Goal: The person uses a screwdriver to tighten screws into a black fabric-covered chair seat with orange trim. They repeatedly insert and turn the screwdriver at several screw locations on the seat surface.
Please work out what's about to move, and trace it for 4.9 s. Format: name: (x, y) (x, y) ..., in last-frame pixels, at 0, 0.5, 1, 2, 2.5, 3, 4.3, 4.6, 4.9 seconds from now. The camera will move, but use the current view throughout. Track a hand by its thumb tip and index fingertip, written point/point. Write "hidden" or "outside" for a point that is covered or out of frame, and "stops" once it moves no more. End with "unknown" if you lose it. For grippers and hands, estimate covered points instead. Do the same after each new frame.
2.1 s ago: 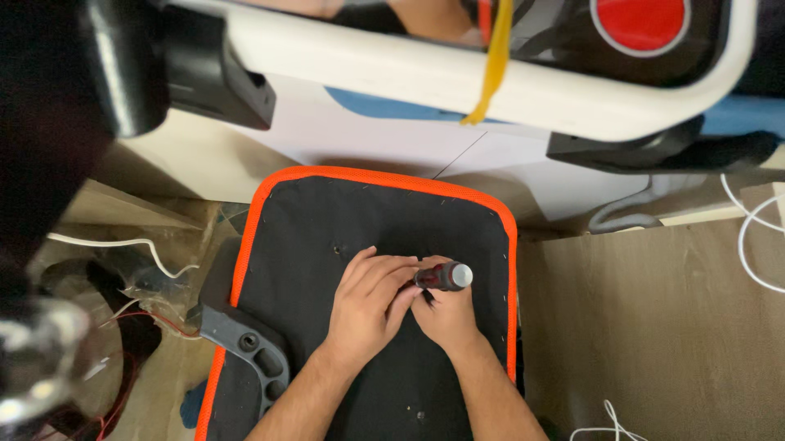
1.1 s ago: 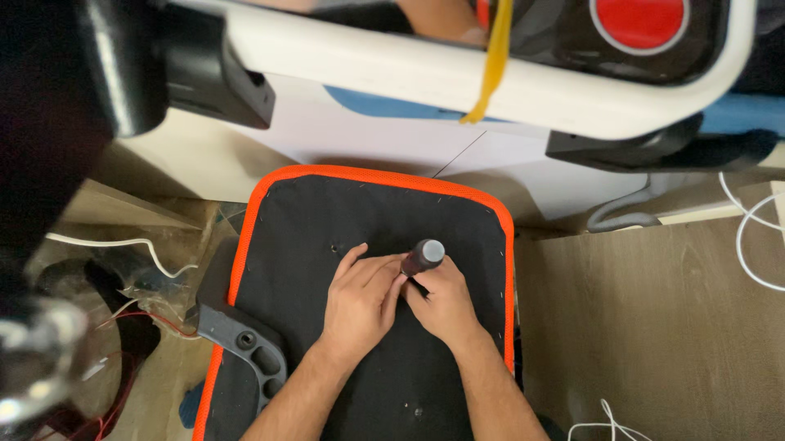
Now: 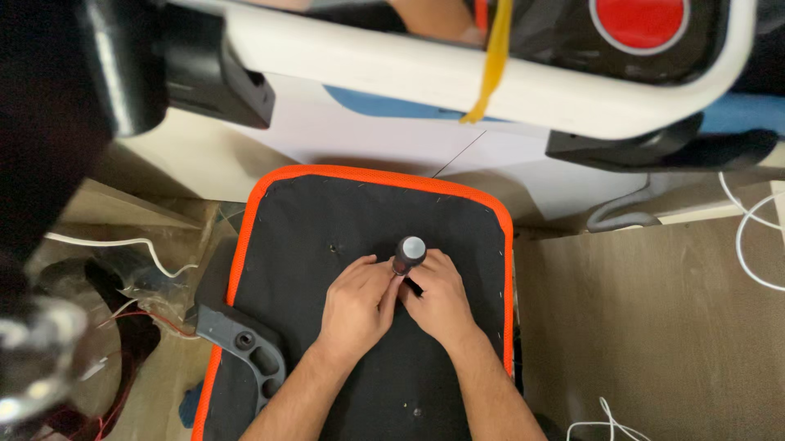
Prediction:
red and black screwdriver with silver cap: (407, 256) (417, 260) (419, 265) (428, 271) (421, 261) (418, 267) (424, 269) stops

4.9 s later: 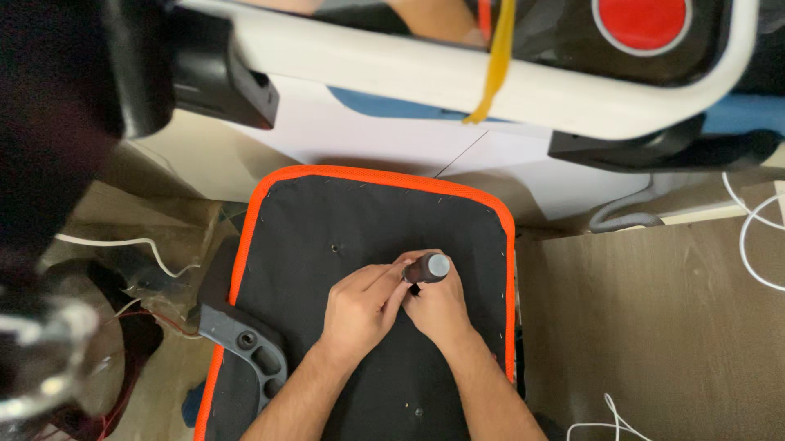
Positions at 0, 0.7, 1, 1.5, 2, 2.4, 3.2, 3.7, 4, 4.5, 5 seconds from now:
red and black screwdriver with silver cap: (424, 269) (419, 273) (418, 272) (416, 272) (419, 272) (417, 275) (419, 275) (412, 269) (403, 267) (402, 258) (427, 232)
left hand: (405, 282)/(403, 267) (405, 282)/(402, 268) (405, 282)/(403, 269) (404, 282)/(401, 268) (404, 282)/(403, 269) (405, 281)/(403, 268) (404, 282)/(404, 267) (407, 280)/(401, 271) (408, 276)/(401, 273) (417, 295)/(411, 290) (405, 285)/(403, 270)
right hand: (399, 281)/(397, 266) (400, 282)/(400, 265) (401, 281)/(398, 265) (403, 284)/(396, 265) (403, 281)/(398, 262) (401, 279)/(398, 262) (399, 285)/(395, 263) (426, 276)/(413, 253) (431, 267)/(416, 251) (407, 290)/(406, 270) (443, 265)/(434, 263)

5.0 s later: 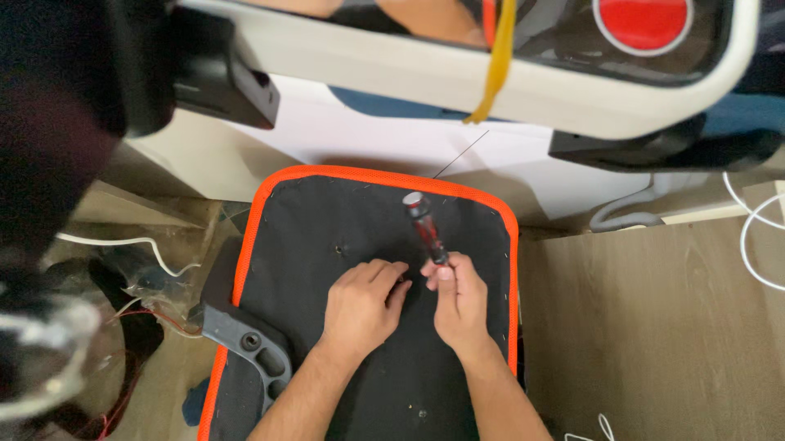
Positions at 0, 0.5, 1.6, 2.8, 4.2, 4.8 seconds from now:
red and black screwdriver with silver cap: (428, 233) (424, 260) (445, 299) (432, 293) (420, 275) (485, 296)
left hand: (406, 286)/(404, 271) (399, 285)/(397, 280) (395, 282)/(395, 282) (413, 324)/(373, 234) (415, 323)/(352, 232) (402, 294)/(387, 252)
right hand: (445, 266)/(435, 264) (448, 289)/(448, 286) (466, 328)/(469, 319) (459, 325)/(463, 314) (441, 308)/(446, 299) (461, 315)/(454, 302)

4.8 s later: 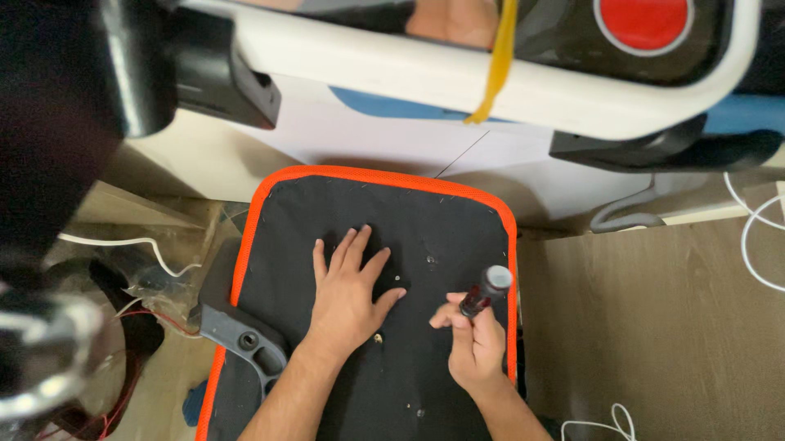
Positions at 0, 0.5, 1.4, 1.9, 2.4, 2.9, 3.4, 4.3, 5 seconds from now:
red and black screwdriver with silver cap: (482, 295) (456, 249) (438, 275) (435, 274) (444, 279) (449, 283) (441, 283) (442, 286) (446, 288)
left hand: (400, 294)/(385, 251) (393, 285)/(391, 271) (394, 285)/(393, 274) (398, 282)/(396, 275) (396, 284)/(396, 276) (397, 285)/(397, 277) stops
right hand: (459, 314)/(452, 301) (416, 268)/(422, 262) (396, 274)/(402, 269) (419, 280)/(414, 264) (422, 285)/(415, 268) (429, 293)/(433, 258) (417, 290)/(421, 263) (408, 284)/(421, 271) (416, 289)/(423, 265)

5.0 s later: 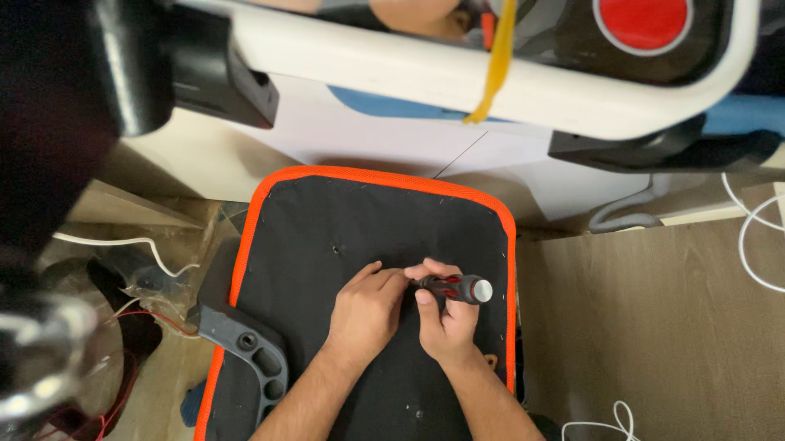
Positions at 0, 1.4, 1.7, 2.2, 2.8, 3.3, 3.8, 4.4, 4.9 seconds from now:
red and black screwdriver with silver cap: (450, 288) (444, 300) (437, 311) (439, 305) (449, 306) (448, 311) (446, 310) (443, 312) (449, 308)
left hand: (399, 288)/(406, 277) (434, 311)/(419, 289) (428, 314)/(413, 294) (425, 308)/(415, 285) (430, 310)/(427, 282) (430, 311)/(425, 285) (429, 311)/(424, 284) (423, 310)/(422, 280) (426, 311)/(420, 277)
right hand: (420, 289)/(427, 265) (408, 293)/(424, 274) (400, 297)/(422, 280) (435, 313)/(447, 269) (437, 309)/(494, 314) (429, 311)/(480, 309) (426, 313)/(477, 311) (427, 317)/(469, 318) (435, 314)/(479, 305)

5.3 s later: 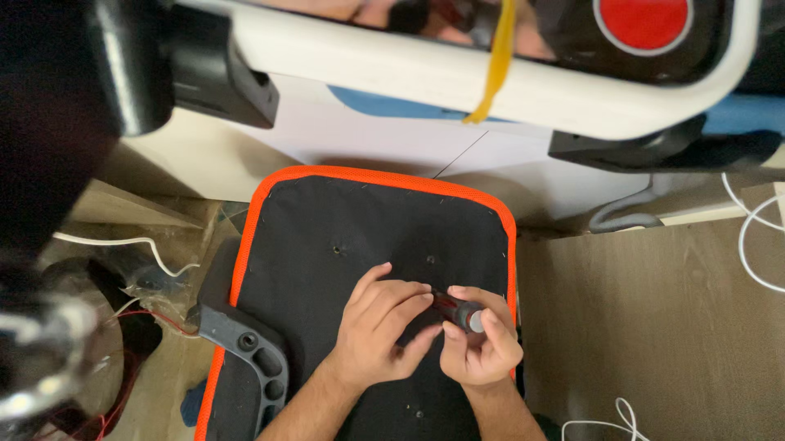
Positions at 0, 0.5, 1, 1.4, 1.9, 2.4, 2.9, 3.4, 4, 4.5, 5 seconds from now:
left hand: (437, 328)/(428, 300) (421, 313)/(414, 288) (422, 313)/(410, 286) (420, 309)/(412, 290) (421, 308)/(416, 293) (420, 309)/(416, 294) (419, 309)/(416, 294) (415, 305)/(411, 290) (418, 305)/(415, 290) (418, 306)/(414, 291) (428, 316)/(426, 298)
right hand: (450, 321)/(490, 313) (441, 322)/(482, 305) (444, 318)/(479, 304) (451, 307)/(487, 297) (439, 312)/(479, 300) (428, 318)/(473, 308) (433, 307)/(484, 310) (433, 315)/(484, 307) (436, 309)/(488, 300) (439, 313)/(482, 296) (430, 306)/(498, 282)

